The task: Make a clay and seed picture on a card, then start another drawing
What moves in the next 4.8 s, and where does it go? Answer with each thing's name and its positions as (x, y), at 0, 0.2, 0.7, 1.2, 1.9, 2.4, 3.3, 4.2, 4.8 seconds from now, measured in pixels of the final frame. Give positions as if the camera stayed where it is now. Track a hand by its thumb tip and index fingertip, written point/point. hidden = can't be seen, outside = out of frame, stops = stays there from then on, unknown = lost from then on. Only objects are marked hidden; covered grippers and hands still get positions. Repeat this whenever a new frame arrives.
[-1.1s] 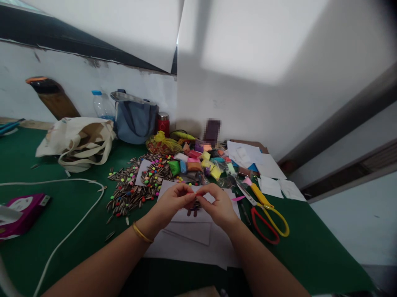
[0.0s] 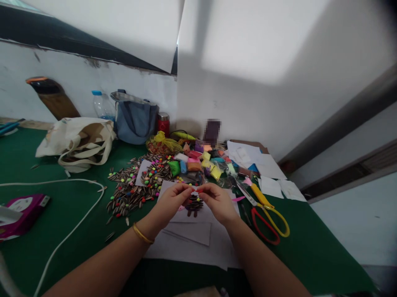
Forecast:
red clay lump: (193, 193) (187, 189) (183, 187) (179, 185) (180, 185) (182, 187) hidden hidden hidden
left hand: (195, 189)/(194, 192) (193, 186)/(189, 190) (189, 190)/(188, 186) (160, 177)/(180, 181) (163, 175)/(185, 180) (169, 177)/(189, 183) (184, 184)/(183, 186) (184, 195)/(186, 197) (184, 195)/(186, 197)
right hand: (199, 193)/(198, 191) (198, 196)/(203, 196) (187, 212)/(181, 208) (170, 252)/(167, 205) (175, 235)/(172, 200) (185, 213)/(172, 209) (198, 193)/(195, 191) (194, 193)/(191, 194) (196, 195)/(190, 192)

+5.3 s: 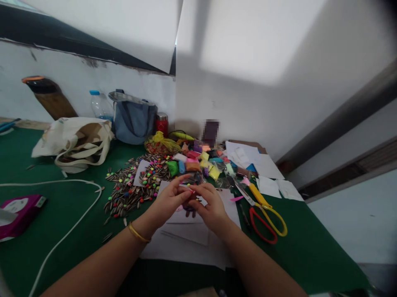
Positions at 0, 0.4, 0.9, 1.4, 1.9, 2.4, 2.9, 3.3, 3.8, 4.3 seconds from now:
red clay lump: (192, 196) (194, 202) (195, 200) (185, 191) (175, 179) stops
left hand: (192, 192)/(191, 176) (196, 193)/(194, 205) (195, 197)/(195, 198) (186, 185)/(187, 186) (154, 173)/(178, 173) (156, 176)/(181, 175) (158, 175)/(184, 175) (156, 175)/(182, 174) stops
right hand: (191, 200)/(190, 186) (192, 200)/(190, 199) (191, 199)/(191, 199) (202, 188)/(199, 187) (169, 236)/(164, 207) (170, 246)/(164, 208) (174, 232)/(171, 199) (172, 237)/(165, 211) (169, 247)/(165, 207) (171, 246)/(165, 210)

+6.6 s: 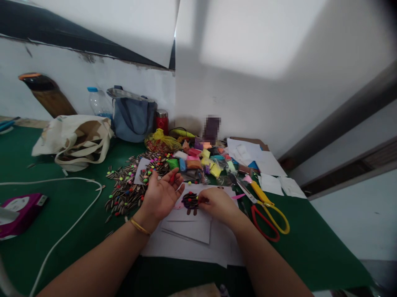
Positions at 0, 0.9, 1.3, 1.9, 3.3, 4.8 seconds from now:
red clay lump: (172, 177) (177, 177) (187, 189) (196, 194) (217, 180) hidden
left hand: (156, 170)/(177, 169) (176, 178)/(180, 172) (187, 184)/(187, 178) (196, 191)/(198, 195) (175, 173)/(180, 179) (174, 190)/(172, 190)
right hand: (201, 205)/(200, 204) (197, 200)/(201, 201) (199, 192)/(196, 188) (196, 196)/(191, 191) (213, 181)/(210, 177) (207, 192)/(207, 194)

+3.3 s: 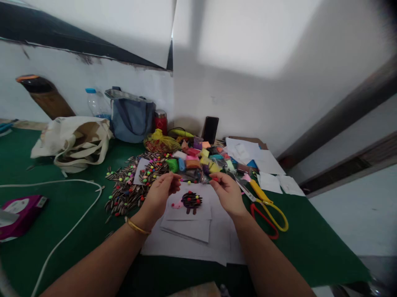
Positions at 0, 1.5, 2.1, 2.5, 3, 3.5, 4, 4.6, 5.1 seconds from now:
white card with clay and seed picture: (189, 205) (188, 206) (193, 191) (192, 184) (194, 181) (193, 182) (196, 182) (209, 167) (289, 195)
red clay lump: (215, 179) hidden hidden hidden (213, 197) stops
left hand: (174, 173)/(179, 179) (173, 190)/(171, 190) (181, 184)/(179, 187) (178, 179)/(175, 181) (182, 185)/(182, 177) (186, 189)/(184, 178) (184, 184)/(184, 177) (190, 201)/(190, 189) (189, 233)/(204, 214)
right hand: (212, 180)/(209, 176) (206, 192)/(206, 193) (212, 179)/(214, 182) (213, 176)/(210, 181) (213, 177)/(208, 179) (212, 178)/(207, 180) (213, 178)/(208, 178) (227, 167)/(225, 172) (302, 208)/(300, 204)

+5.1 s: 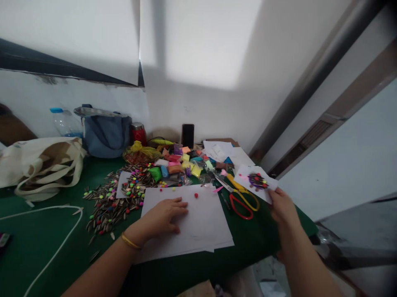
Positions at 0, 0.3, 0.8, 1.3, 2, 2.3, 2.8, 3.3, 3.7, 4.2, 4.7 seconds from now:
white card with clay and seed picture: (256, 181) (271, 197) stops
red clay lump: (196, 196) (196, 196) (196, 196) (193, 192) (189, 188) stops
black pen: (225, 202) (225, 202) (225, 202) (223, 199) (221, 196) (219, 201) (198, 204) (211, 194) (200, 218) (199, 214) (197, 198)
blank white card: (185, 218) (185, 218) (185, 218) (185, 215) (191, 211) (193, 211) (192, 212) (192, 212) (188, 212) (182, 211) (180, 212)
left hand: (178, 234)/(190, 214) (181, 232)/(190, 212) (183, 229)/(190, 210) (183, 228)/(188, 209) (189, 226)/(193, 208) (193, 223)/(196, 206) (190, 224)/(192, 201) (176, 229)/(181, 205) (172, 235)/(179, 200) (178, 229)/(178, 204) (175, 226)/(178, 203)
right hand: (266, 190)/(265, 187) (287, 203)/(283, 202) (240, 186)/(237, 181) (194, 194)/(191, 191) (225, 199)/(222, 191) (223, 194)/(214, 188) (213, 204)/(205, 200) (206, 194)/(201, 192) (196, 222)/(188, 209) (195, 217)/(187, 206) (188, 198)/(188, 201)

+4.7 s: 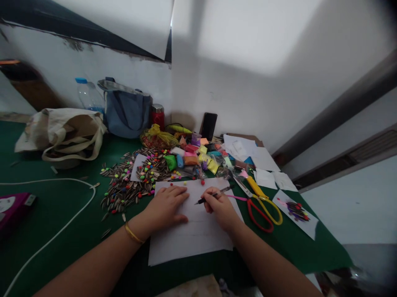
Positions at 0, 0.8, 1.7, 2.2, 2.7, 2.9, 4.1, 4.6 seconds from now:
black pen: (213, 196) (217, 201) (209, 210) (208, 210) (208, 210) (208, 209) stops
right hand: (204, 194)/(204, 197) (207, 196)/(200, 196) (196, 210)/(193, 211) (195, 211)/(192, 211) (196, 210)/(193, 211) (197, 210)/(194, 210) (199, 206)/(196, 207) (200, 205)/(197, 207)

